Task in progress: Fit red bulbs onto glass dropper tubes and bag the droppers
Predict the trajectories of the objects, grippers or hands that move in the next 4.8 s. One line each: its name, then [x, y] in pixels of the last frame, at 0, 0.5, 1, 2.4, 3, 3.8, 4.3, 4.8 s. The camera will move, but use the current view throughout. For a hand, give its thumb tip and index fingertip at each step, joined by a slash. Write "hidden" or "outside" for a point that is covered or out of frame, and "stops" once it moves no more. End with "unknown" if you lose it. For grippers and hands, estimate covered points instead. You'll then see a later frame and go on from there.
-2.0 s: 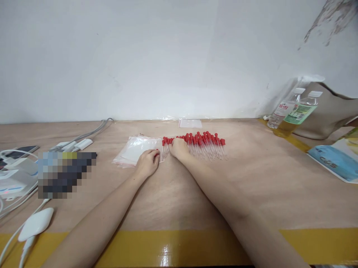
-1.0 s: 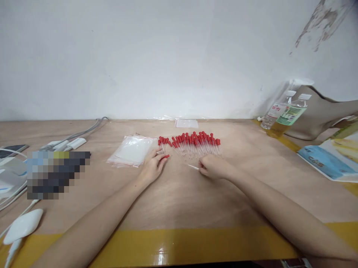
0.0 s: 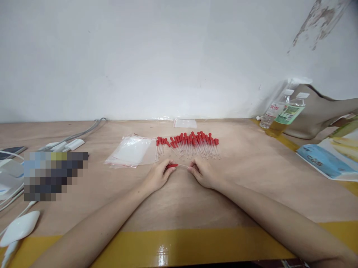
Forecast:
red rubber bulb: [173, 165] [175, 172] [175, 172] [165, 134] [160, 139] hidden hidden hidden
clear zip bag: hidden hidden hidden hidden hidden [139, 150] [176, 181] [174, 182]
left hand: [174, 167]/[175, 166] [177, 173]/[180, 174] [179, 175]/[180, 175] [173, 138]/[168, 135] [159, 143]/[160, 140] [139, 149]/[139, 145] [172, 173]/[175, 168] [177, 193]/[184, 170]
right hand: [190, 168]/[191, 169] [189, 170]/[190, 172] [189, 169]/[190, 172] [188, 169]/[185, 165] [187, 171]/[184, 168] [186, 172]/[184, 171] [189, 164]/[188, 165] [195, 198]/[184, 185]

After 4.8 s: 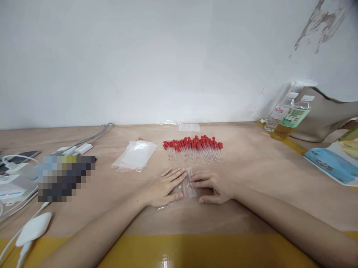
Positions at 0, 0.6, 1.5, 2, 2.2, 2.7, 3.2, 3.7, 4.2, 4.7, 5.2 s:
clear zip bag: [179, 185] [180, 184] [182, 183] [181, 182] [183, 182] [183, 182] [186, 181] [188, 181] [187, 181] [186, 180] [185, 179]
glass dropper with red bulb: hidden hidden [201, 137] [210, 163] [204, 167] [185, 182] [187, 185] stops
glass dropper with red bulb: hidden hidden hidden hidden hidden hidden hidden [197, 143] [201, 139] [214, 163] [191, 179]
left hand: [182, 197]/[189, 174] [172, 194]/[180, 175] [173, 199]/[180, 177] [174, 198]/[180, 174] [175, 197]/[179, 173] [176, 197]/[180, 172] [174, 190]/[181, 181] [172, 188]/[181, 183] [173, 190]/[182, 183] [174, 190]/[182, 183] [176, 189]/[182, 171]
right hand: [201, 202]/[189, 189] [208, 207]/[193, 189] [198, 132]/[199, 134] [217, 150]/[218, 156] [211, 159]/[212, 163] [198, 184]/[198, 181] [203, 175]/[201, 176] [196, 141]/[196, 140] [199, 133]/[199, 134] [223, 154]/[224, 157] [203, 175]/[201, 174]

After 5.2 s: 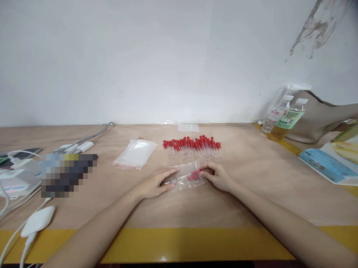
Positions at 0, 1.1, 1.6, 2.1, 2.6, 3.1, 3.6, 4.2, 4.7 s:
glass dropper with red bulb: hidden [193, 142] [212, 151] [202, 166] [189, 174] [185, 174] stops
glass dropper with red bulb: hidden hidden hidden hidden hidden hidden hidden [211, 143] [211, 157]
left hand: [174, 185]/[180, 169] [174, 186]/[181, 174] [174, 186]/[179, 170] [174, 187]/[176, 172] [174, 187]/[176, 172] [175, 186]/[169, 181] [174, 184]/[180, 176] stops
right hand: [201, 173]/[199, 172] [193, 144]/[192, 143] [212, 142]/[215, 138] [209, 161]/[213, 160] [201, 171]/[199, 171] [206, 156]/[205, 156] [196, 150]/[198, 149] [206, 144]/[208, 143] [207, 156]/[217, 149]

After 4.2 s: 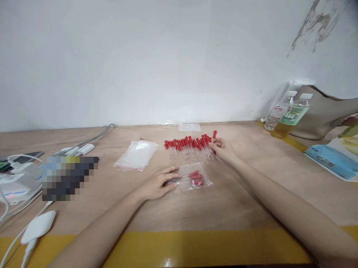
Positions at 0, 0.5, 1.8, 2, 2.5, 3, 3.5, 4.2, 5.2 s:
clear zip bag: [190, 176] [191, 176] [187, 175] [189, 175] [188, 175] [189, 177] [190, 176] [188, 176] [226, 139]
glass dropper with red bulb: [214, 141] [214, 156] [190, 172] [188, 173] [188, 173] [188, 173] hidden hidden hidden
glass dropper with red bulb: hidden hidden hidden hidden hidden [216, 155] [206, 159] [190, 171] hidden
left hand: [176, 185]/[183, 176] [176, 184]/[183, 177] [177, 185]/[181, 169] [177, 185]/[178, 176] [177, 185]/[176, 181] [178, 186]/[182, 171] [178, 186]/[181, 167] [178, 187]/[182, 167] [155, 159]/[153, 152]
right hand: [208, 143]/[210, 142] [210, 155]/[219, 148] [202, 168]/[198, 168] [205, 156]/[204, 157] [200, 146]/[200, 144] [212, 155]/[221, 141] [208, 155]/[214, 154] [198, 166]/[200, 166] [241, 134]/[242, 138]

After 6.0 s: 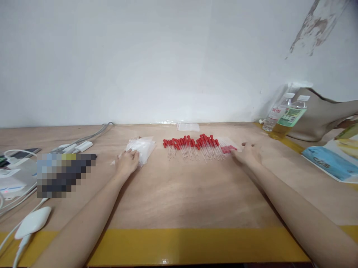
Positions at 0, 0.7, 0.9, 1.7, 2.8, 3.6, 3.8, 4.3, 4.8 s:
clear zip bag: [137, 151] [184, 180] [183, 184] [188, 190] [183, 182] [186, 176] [187, 176] stops
glass dropper with red bulb: hidden [219, 145] [223, 138] [214, 161] [201, 167] [192, 176] [190, 177] [190, 180] [190, 180]
left hand: [138, 153]/[140, 155] [174, 188]/[181, 175] [168, 181]/[182, 178] [186, 196]/[186, 183] [186, 192]/[187, 172] [179, 188]/[185, 172] [180, 188]/[184, 170] [178, 186]/[185, 175] [178, 187]/[185, 175]
right hand: [231, 148]/[241, 145] [218, 146]/[221, 149] [220, 139]/[221, 143] [212, 156]/[216, 149] [203, 162]/[207, 161] [200, 175]/[197, 177] [202, 177]/[199, 179] [209, 149]/[210, 150] [203, 143]/[204, 142]

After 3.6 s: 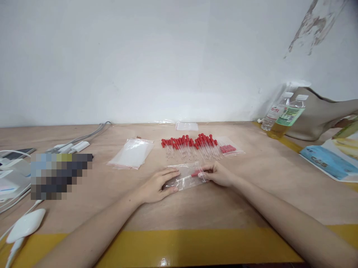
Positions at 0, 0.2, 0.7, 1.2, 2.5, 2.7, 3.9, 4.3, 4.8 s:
glass dropper with red bulb: hidden hidden hidden [204, 139] [201, 169] [192, 174] [188, 179] stops
glass dropper with red bulb: hidden hidden hidden hidden hidden hidden [210, 137] [215, 161] [199, 169]
right hand: [198, 175]/[195, 177] [200, 178]/[197, 179] [208, 149]/[209, 150] [201, 142]/[203, 142] [206, 163]/[211, 161] [201, 174]/[202, 173] [207, 129]/[208, 129] [221, 148]/[224, 148] [201, 170]/[205, 168]

